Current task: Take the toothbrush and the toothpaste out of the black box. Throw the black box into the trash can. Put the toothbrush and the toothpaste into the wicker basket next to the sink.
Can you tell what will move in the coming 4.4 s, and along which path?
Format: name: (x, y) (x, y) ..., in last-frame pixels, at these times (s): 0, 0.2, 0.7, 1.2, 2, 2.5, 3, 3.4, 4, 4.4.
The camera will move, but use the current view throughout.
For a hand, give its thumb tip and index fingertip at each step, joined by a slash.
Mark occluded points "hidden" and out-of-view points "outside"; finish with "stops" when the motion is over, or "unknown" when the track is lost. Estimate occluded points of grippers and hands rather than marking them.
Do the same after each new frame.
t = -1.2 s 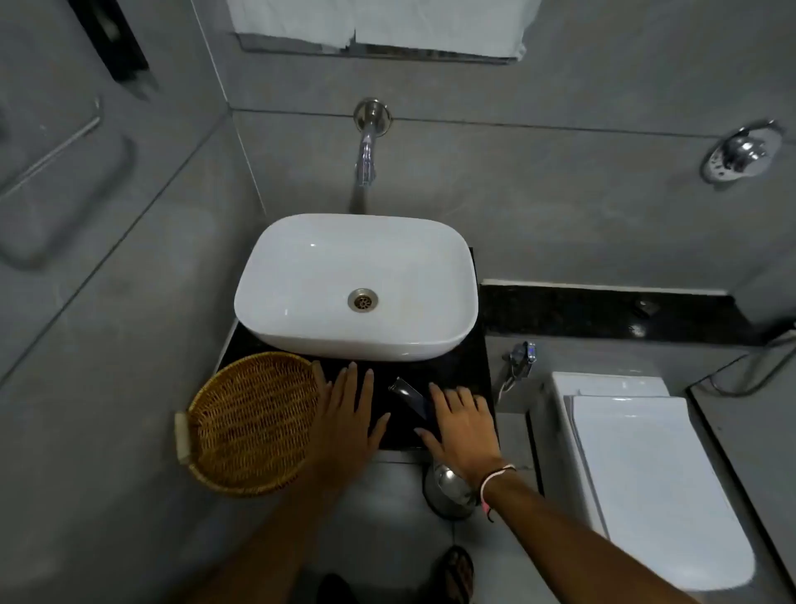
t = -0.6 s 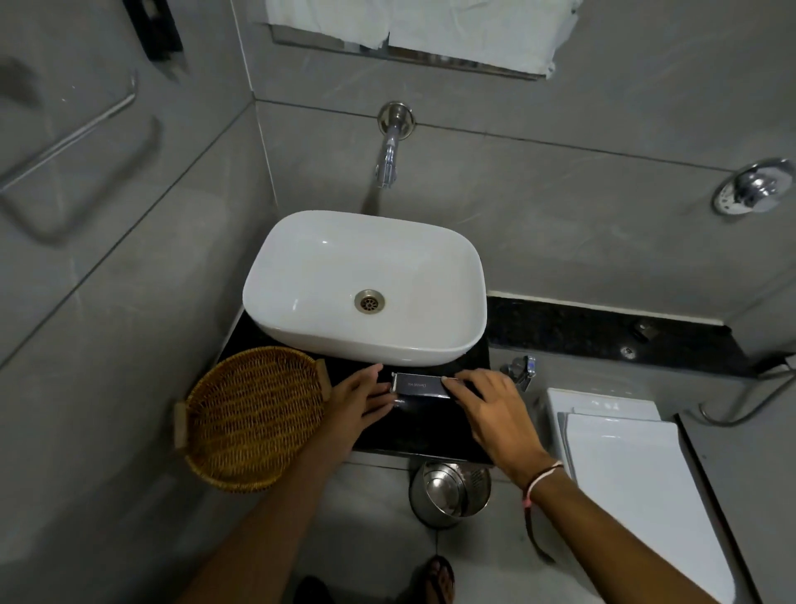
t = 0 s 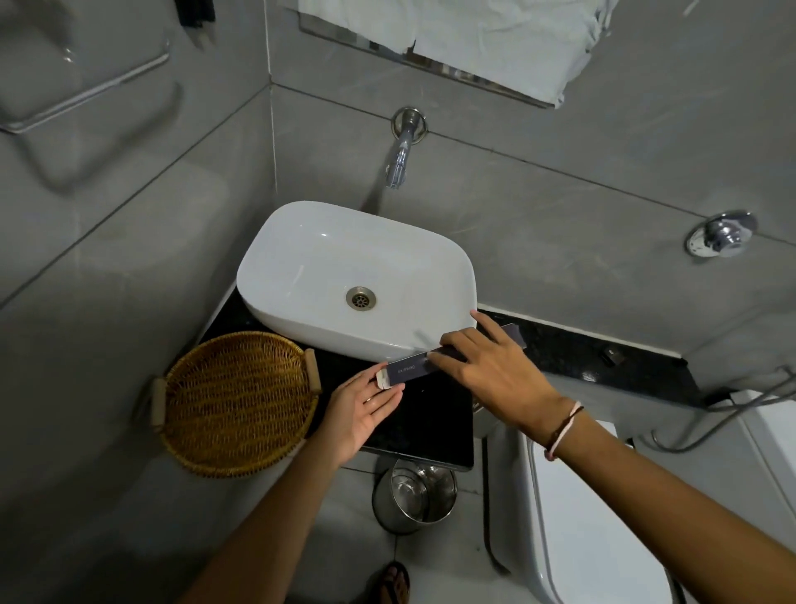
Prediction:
black toothbrush box: (450, 356) (446, 360) (434, 364) (421, 376) (483, 399) (541, 504) (475, 506) (444, 503) (424, 486) (424, 486)
white toothbrush: hidden hidden hidden hidden (397, 399) (432, 409) (474, 394) (474, 385) (474, 404) (471, 400)
small toothpaste tube: hidden hidden hidden (370, 406) (379, 396) (405, 398) (456, 392) (459, 383) (458, 401) (447, 393)
left hand: (375, 376)/(387, 367) (369, 367)/(388, 366) (372, 375)/(385, 369) (372, 364)/(395, 374) (376, 394)/(382, 391) (416, 396)/(415, 400) (465, 395)/(459, 387) (464, 387)/(461, 378) (468, 407)/(462, 396) (452, 403)/(462, 395)
right hand: (472, 377)/(437, 351) (464, 380)/(433, 358) (443, 371)/(427, 357) (426, 380)/(414, 364) (497, 408)/(483, 387) (536, 515)/(551, 507) (477, 529)/(479, 512) (447, 514)/(451, 503) (461, 515)/(479, 466) (507, 416)/(515, 380)

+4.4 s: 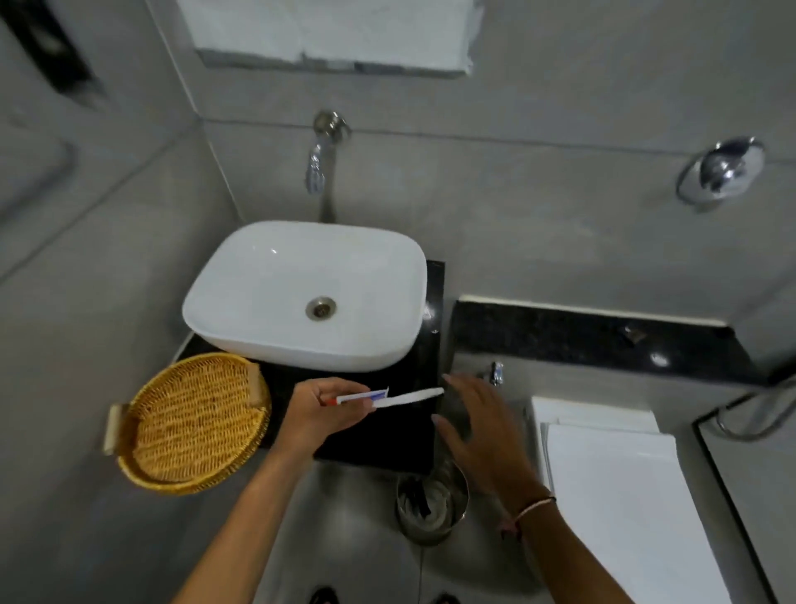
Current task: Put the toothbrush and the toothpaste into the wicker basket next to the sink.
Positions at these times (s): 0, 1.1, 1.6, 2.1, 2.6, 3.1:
white toothbrush: (386, 402) (184, 396) (205, 388) stops
small toothpaste tube: (358, 397) (157, 416) (186, 413) (187, 413) (186, 408) (182, 405)
left hand: (367, 407)/(371, 398) (165, 416)/(154, 410) (180, 396)/(181, 408) (174, 394)/(178, 406) (186, 403)/(181, 399) (181, 399)/(178, 398)
right hand: (437, 415)/(448, 376) (183, 425)/(200, 425) (212, 413)/(217, 410) (215, 407)/(221, 402) (215, 405)/(215, 403) (211, 401)/(214, 402)

